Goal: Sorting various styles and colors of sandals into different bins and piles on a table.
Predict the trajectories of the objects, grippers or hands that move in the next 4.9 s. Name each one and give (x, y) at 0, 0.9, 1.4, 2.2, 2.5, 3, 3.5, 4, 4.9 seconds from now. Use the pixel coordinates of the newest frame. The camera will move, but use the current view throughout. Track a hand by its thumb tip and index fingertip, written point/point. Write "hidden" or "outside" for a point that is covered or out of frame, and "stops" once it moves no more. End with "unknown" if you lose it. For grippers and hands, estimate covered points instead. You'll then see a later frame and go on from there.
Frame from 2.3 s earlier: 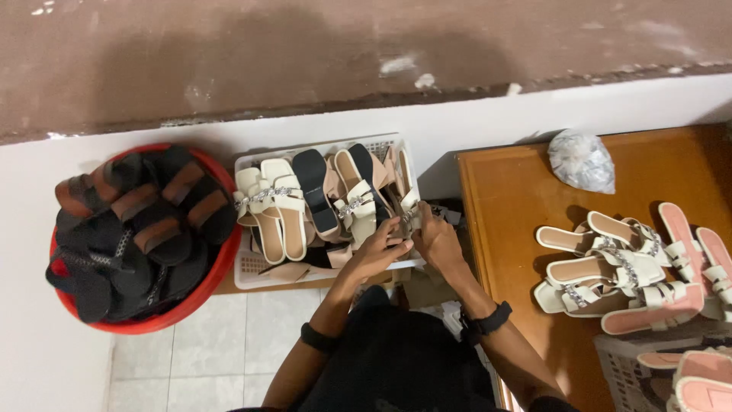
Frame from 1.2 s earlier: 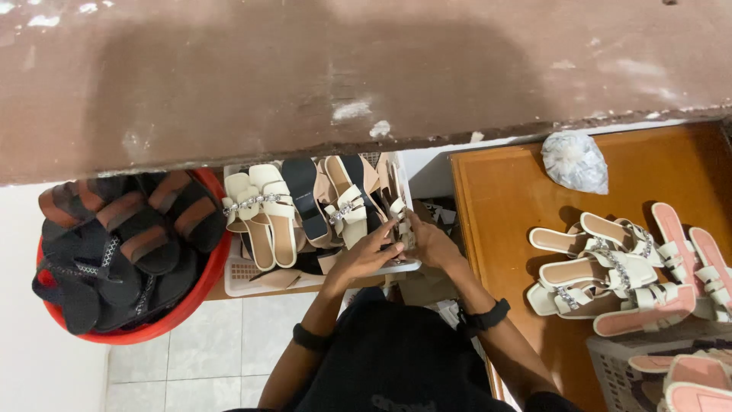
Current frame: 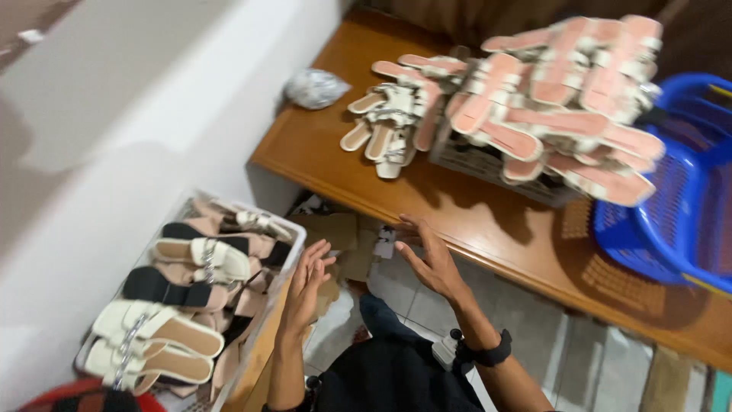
white chain sandal with pink sole: (563, 59) (563, 59) (563, 59) (563, 59) (555, 38) (498, 91) (453, 186) (404, 245) (326, 309)
left hand: (318, 260)/(324, 242) (488, 184)/(481, 175) (527, 141)/(521, 133) (522, 80)/(522, 79) (527, 69)/(527, 66) (463, 79)/(459, 69) (411, 192)/(411, 184) (401, 315)/(384, 296) (313, 352)/(293, 342)
right hand: (399, 243)/(403, 214) (564, 197)/(575, 177) (579, 142)/(585, 121) (547, 90)/(553, 70) (546, 79)/(556, 62) (550, 122)/(547, 104) (522, 188)/(507, 179) (455, 225)/(439, 215) (332, 322)/(307, 281)

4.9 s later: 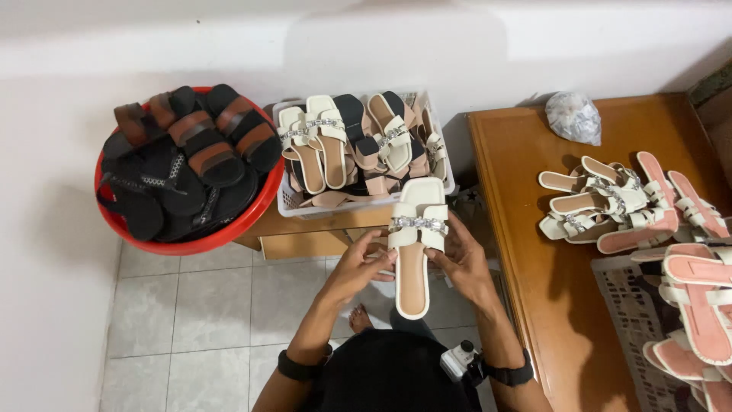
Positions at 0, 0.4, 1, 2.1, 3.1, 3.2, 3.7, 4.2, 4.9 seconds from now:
white chain sandal with pink sole: (416, 244) (421, 206) (425, 116) (418, 123) stops
left hand: (393, 253)/(382, 234) (408, 211)/(401, 195) (420, 119)/(407, 113) (413, 123)/(406, 99) (409, 101)/(398, 84) (410, 110)/(405, 95) (426, 144)/(432, 129) (455, 228)/(469, 211) (623, 344)/(632, 324)
right hand: (428, 252)/(443, 210) (435, 214)/(453, 171) (423, 146)/(441, 87) (416, 127)/(419, 92) (469, 102)/(469, 87) (479, 115)/(479, 97) (501, 174)/(509, 153) (522, 288)/(540, 268) outside

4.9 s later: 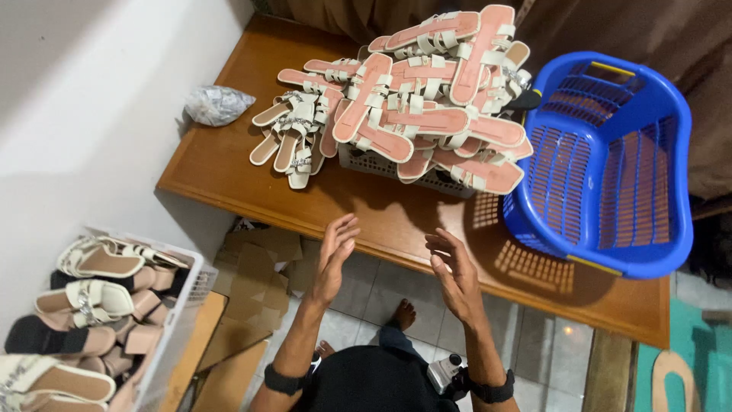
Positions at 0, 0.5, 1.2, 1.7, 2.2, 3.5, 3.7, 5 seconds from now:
white chain sandal with pink sole: (363, 97) (363, 97) (364, 94) (369, 92) (343, 74) (314, 278) (295, 297) (49, 368)
left hand: (350, 242)/(351, 216) (367, 206)/(365, 189) (346, 137)/(345, 122) (369, 127)/(352, 95) (334, 115)/(325, 93) (291, 301)/(314, 289) (272, 331)/(278, 315) (52, 374)/(47, 369)
right hand: (433, 257)/(437, 231) (447, 204)/(449, 180) (381, 142)/(381, 116) (368, 135)/(371, 110) (370, 143)/(371, 118) (342, 233)/(325, 210) (315, 251)/(297, 231) (94, 377)/(51, 337)

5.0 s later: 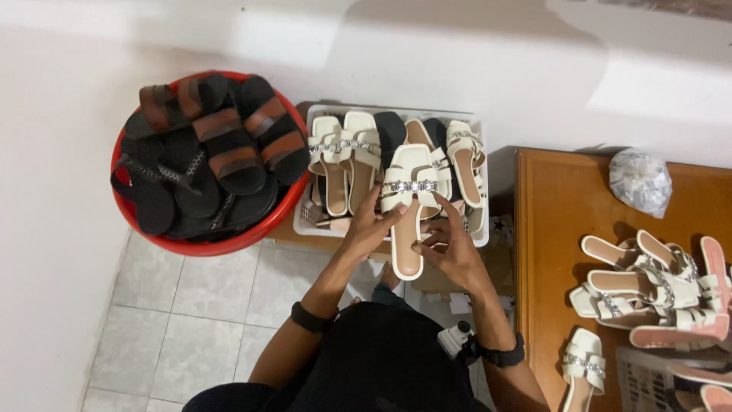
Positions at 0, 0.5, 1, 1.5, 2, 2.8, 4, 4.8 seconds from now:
white chain sandal with pink sole: (412, 206) (419, 151) (422, 172) (414, 167) (410, 160) stops
white chain sandal with pink sole: (582, 372) (582, 372) (582, 372) (582, 372) (582, 372) (582, 372) (599, 392) (576, 366)
left hand: (404, 207)/(396, 189) (416, 164)/(389, 125) (405, 152)/(403, 146) (422, 166)/(410, 149) (413, 167)/(411, 142) (441, 270)/(456, 252) (592, 387)/(590, 368) (569, 357)/(569, 345)
right hand: (414, 247)/(436, 195) (440, 173)/(452, 128) (425, 170)/(428, 141) (423, 181)/(419, 153) (434, 187)/(445, 159) (477, 337)/(503, 314) outside outside/(599, 411)

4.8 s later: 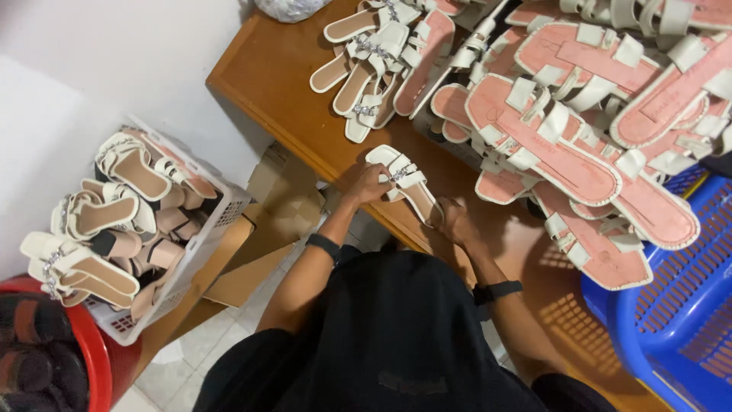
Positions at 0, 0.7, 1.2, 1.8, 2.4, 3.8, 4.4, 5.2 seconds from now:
white chain sandal with pink sole: (405, 185) (280, 209) (167, 275) (89, 337) (80, 334) (99, 321) stops
left hand: (392, 187)/(387, 177) (255, 224)/(248, 211) (103, 315)/(65, 310) (47, 385)/(35, 381) (61, 380)/(28, 376) (59, 360)/(44, 344) (182, 326)/(181, 293) (397, 326)/(398, 292)
right hand: (430, 225)/(438, 202) (323, 233)/(320, 216) (217, 273)/(215, 261) (88, 331)/(80, 318) (102, 318)/(91, 312) (86, 336)/(76, 305) (247, 333)/(261, 296) (478, 360)/(502, 342)

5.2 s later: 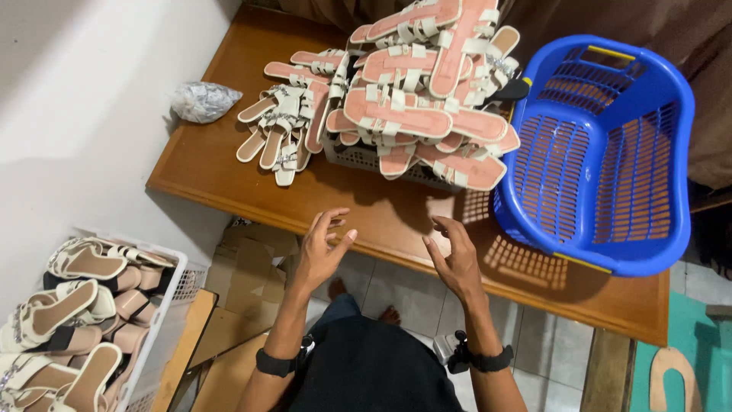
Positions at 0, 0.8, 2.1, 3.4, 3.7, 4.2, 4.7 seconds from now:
white chain sandal with pink sole: (397, 112) (401, 99) (318, 240) outside outside outside outside
left hand: (354, 232)/(347, 210) (354, 114)/(332, 91) (273, 248)/(264, 233) outside outside outside outside
right hand: (425, 238)/(435, 216) (438, 134)/(460, 103) (357, 252)/(359, 217) outside/(7, 393) outside outside outside

